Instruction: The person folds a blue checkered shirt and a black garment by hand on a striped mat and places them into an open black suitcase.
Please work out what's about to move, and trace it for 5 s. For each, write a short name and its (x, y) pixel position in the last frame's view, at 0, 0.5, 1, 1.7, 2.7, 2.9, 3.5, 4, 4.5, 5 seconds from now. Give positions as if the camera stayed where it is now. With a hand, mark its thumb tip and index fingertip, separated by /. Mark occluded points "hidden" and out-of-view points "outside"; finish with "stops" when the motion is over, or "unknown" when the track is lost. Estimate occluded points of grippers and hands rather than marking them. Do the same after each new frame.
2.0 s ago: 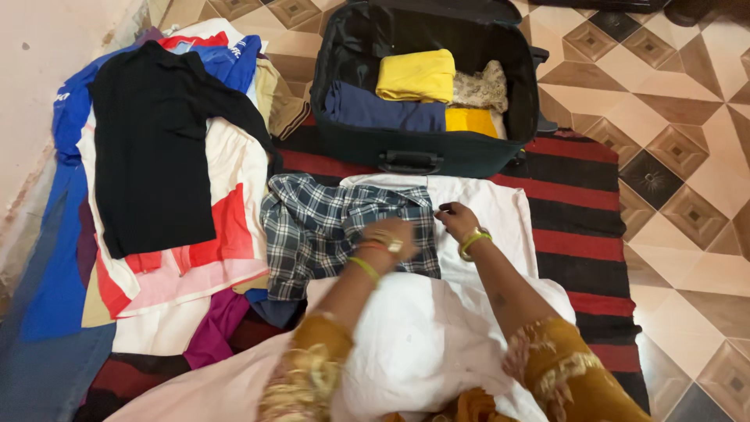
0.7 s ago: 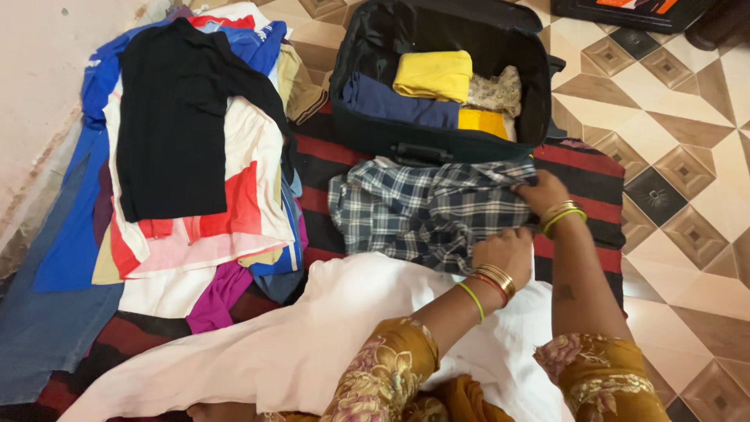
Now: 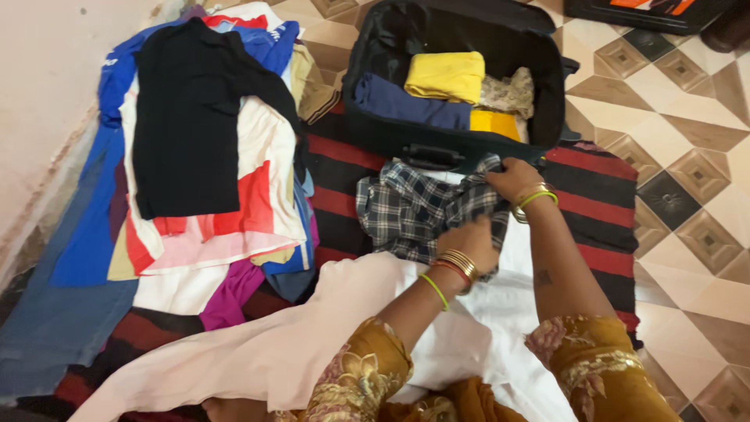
blue checkered shirt: (431, 211) (409, 216) (408, 216) (407, 208) (418, 232) (423, 245) (447, 295) (432, 284) (478, 110) (458, 143)
left hand: (489, 248)/(480, 227) (378, 234)/(371, 223) (370, 243)/(362, 228) (366, 239)/(358, 226) (365, 202)/(415, 193) (379, 218)/(428, 213) (371, 263)/(412, 261) (365, 261)/(379, 256) (433, 98)/(435, 90) (423, 142)/(414, 139)
right hand: (487, 175)/(502, 168) (415, 167)/(430, 165) (442, 214)/(445, 225) (430, 207)/(435, 201) (422, 314)/(409, 291) (499, 315)/(546, 280) (512, 323)/(496, 300) (506, 297)/(490, 278) (546, 122)/(540, 113) (509, 146)/(522, 134)

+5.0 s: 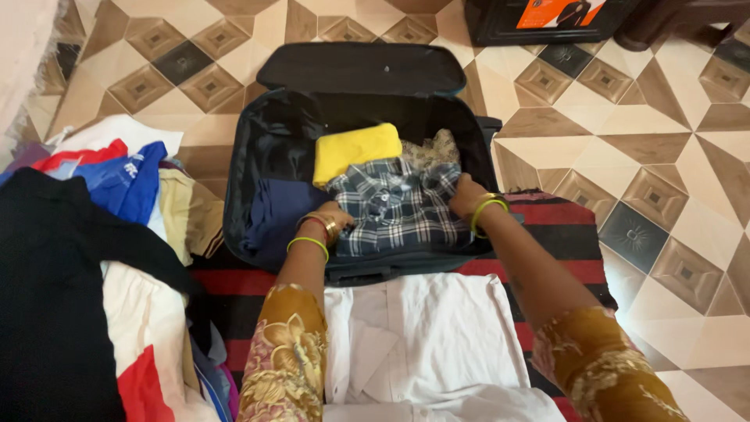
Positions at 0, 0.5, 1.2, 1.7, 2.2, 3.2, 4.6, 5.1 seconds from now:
blue checkered shirt: (396, 209) (395, 195) (413, 195) (406, 209) stops
black long-sleeved top: (53, 299) (53, 299) (53, 299) (53, 299) (53, 299) (18, 297) (266, 362) outside
left hand: (356, 217)/(347, 211) (351, 213)/(350, 197) (421, 228)/(402, 235) (257, 337)/(231, 314) (170, 405)/(136, 400) (149, 349)/(129, 361) (424, 416)/(425, 404) outside
right hand: (454, 200)/(466, 181) (459, 193)/(467, 152) (451, 226)/(449, 221) (535, 354)/(555, 327) (544, 399)/(558, 385) (551, 411)/(562, 397) (549, 405)/(563, 383) (423, 385)/(417, 365)

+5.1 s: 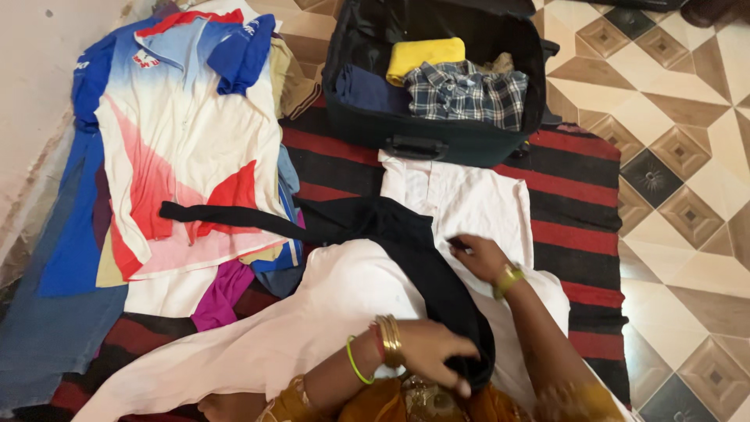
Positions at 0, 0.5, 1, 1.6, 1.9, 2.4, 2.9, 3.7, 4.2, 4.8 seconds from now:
black long-sleeved top: (420, 260) (431, 264) (461, 290) (479, 287) (480, 286) (505, 228) (510, 84) (459, 253) (449, 263) (443, 258)
left hand: (462, 393)/(470, 358) (451, 300)/(459, 291) (472, 277)/(481, 249) (458, 278)/(454, 248) (451, 248)/(454, 228) (443, 130)/(466, 100) (408, 12)/outside (384, 311)/(395, 288) (344, 316)/(356, 308) (333, 314)/(345, 304)
right hand: (453, 251)/(451, 240) (422, 240)/(426, 231) (504, 277)/(497, 269) (603, 254)/(606, 244) (616, 265)/(621, 265) (645, 223)/(648, 201) outside (580, 338)/(573, 313) (544, 373)/(542, 353) (459, 350)/(456, 329)

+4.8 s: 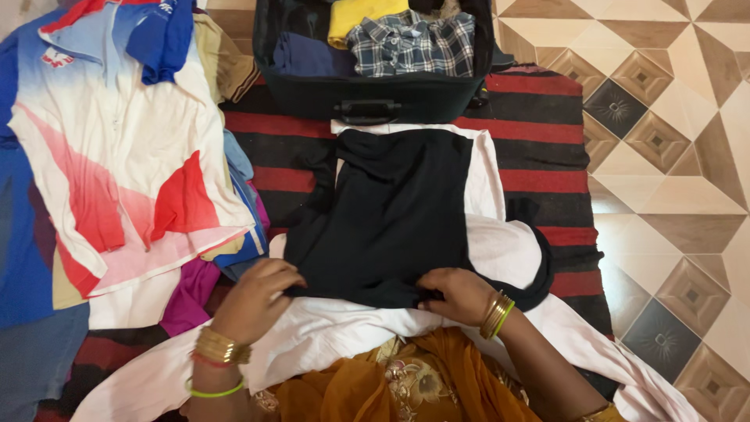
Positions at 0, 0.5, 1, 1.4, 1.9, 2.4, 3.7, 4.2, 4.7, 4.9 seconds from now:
black long-sleeved top: (389, 220) (360, 236) (363, 224) (362, 226) (357, 238) (367, 249) (351, 244) (353, 241) stops
left hand: (286, 298)/(298, 285) (227, 320)/(237, 302) (383, 306)/(374, 289) (366, 326)/(363, 309) (346, 376)/(335, 364) (317, 398)/(314, 381) (353, 331)/(346, 340) (364, 322)/(347, 333) (362, 329)/(356, 330) (372, 358)/(363, 354)
right hand: (422, 309)/(418, 289) (486, 326)/(486, 308) (501, 274)/(498, 261) (550, 249)/(549, 229) (603, 196)/(598, 188) (465, 138)/(457, 134) (377, 157)/(371, 139) (410, 260)/(412, 253) (430, 297)/(428, 279) (447, 301)/(447, 276)

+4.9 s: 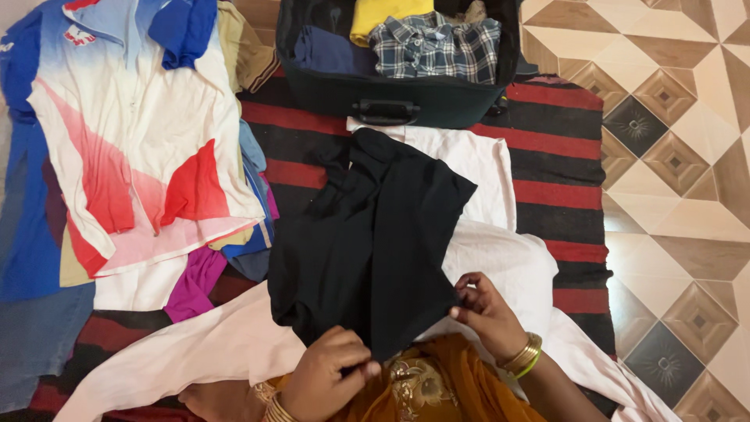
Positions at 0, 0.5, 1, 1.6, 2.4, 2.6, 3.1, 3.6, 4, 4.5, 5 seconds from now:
black long-sleeved top: (366, 241) (368, 252) (364, 249) (368, 244) (366, 259) (365, 259) (354, 257) (346, 251) (350, 251) (353, 257) (369, 260)
left hand: (376, 365)/(367, 361) (351, 375)/(348, 353) (279, 234)/(278, 242) (253, 222)/(265, 223) (244, 225)/(253, 223) (246, 226)/(256, 222) (174, 235)/(180, 214) (105, 253)/(110, 230) (72, 248)/(80, 243) (293, 176)/(281, 165) (349, 250)/(341, 225)
right hand: (454, 313)/(455, 288) (456, 334)/(449, 319) (496, 295)/(489, 275) (426, 248)/(418, 221) (479, 266)/(472, 250) (475, 265)/(469, 248) (426, 267)/(418, 243) (347, 350)/(324, 312) (348, 350)/(326, 312) (397, 228)/(380, 215) (451, 153)/(427, 156)

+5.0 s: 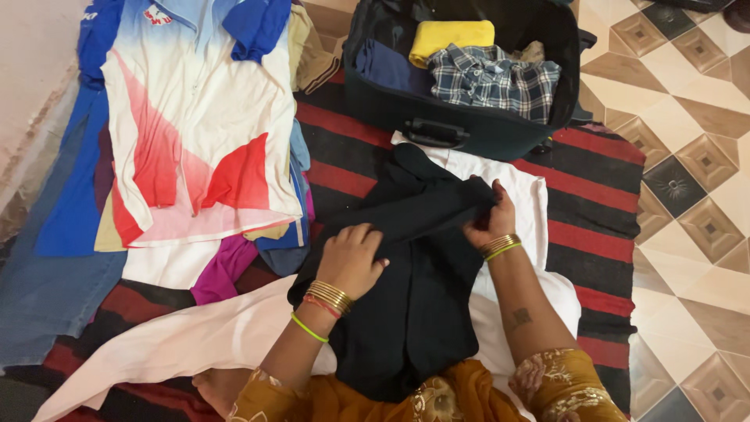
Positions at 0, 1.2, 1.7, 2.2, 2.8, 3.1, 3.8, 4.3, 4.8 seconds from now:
black long-sleeved top: (402, 274) (395, 272) (387, 274) (385, 272) (387, 272) (388, 272) (393, 262) (390, 258) (378, 260)
left hand: (386, 262)/(382, 236) (304, 241)/(307, 239) (248, 268)/(245, 252) (288, 278)/(262, 264) (273, 303)/(274, 297) (276, 305)/(266, 296) (445, 347)/(442, 339) (439, 336)/(448, 309) (397, 330)/(397, 309)
right hand: (496, 183)/(472, 182) (493, 178)/(483, 161) (450, 174)/(447, 159) (437, 231)/(435, 204) (450, 224)/(446, 208) (491, 217)/(493, 207) (489, 215)/(516, 213) (505, 204)/(505, 206) (479, 181)/(474, 177)

